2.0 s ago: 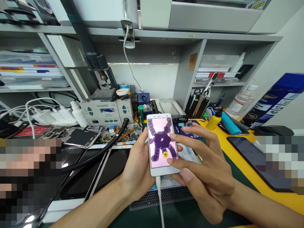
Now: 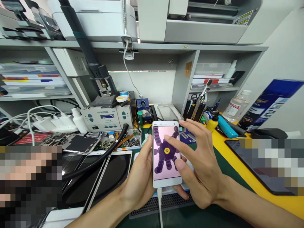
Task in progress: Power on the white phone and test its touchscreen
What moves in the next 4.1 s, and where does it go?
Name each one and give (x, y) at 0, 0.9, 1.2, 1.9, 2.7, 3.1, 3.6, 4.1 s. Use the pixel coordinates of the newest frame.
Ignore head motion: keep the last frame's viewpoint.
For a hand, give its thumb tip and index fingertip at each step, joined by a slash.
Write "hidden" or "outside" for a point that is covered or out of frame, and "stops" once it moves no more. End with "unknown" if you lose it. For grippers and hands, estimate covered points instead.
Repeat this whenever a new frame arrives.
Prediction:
left hand: (156, 137)/(169, 138) (157, 137)/(173, 139) (157, 137)/(174, 140) (157, 137)/(178, 140) (156, 137)/(176, 140) (152, 135)/(175, 138) (151, 133)/(174, 136) (151, 134)/(176, 143)
right hand: (182, 164)/(169, 140) (181, 162)/(172, 134) (181, 161)/(172, 134) (182, 160)/(176, 130) (185, 158)/(181, 128) (190, 154)/(184, 132) (192, 153)/(185, 148) (192, 149)/(192, 145)

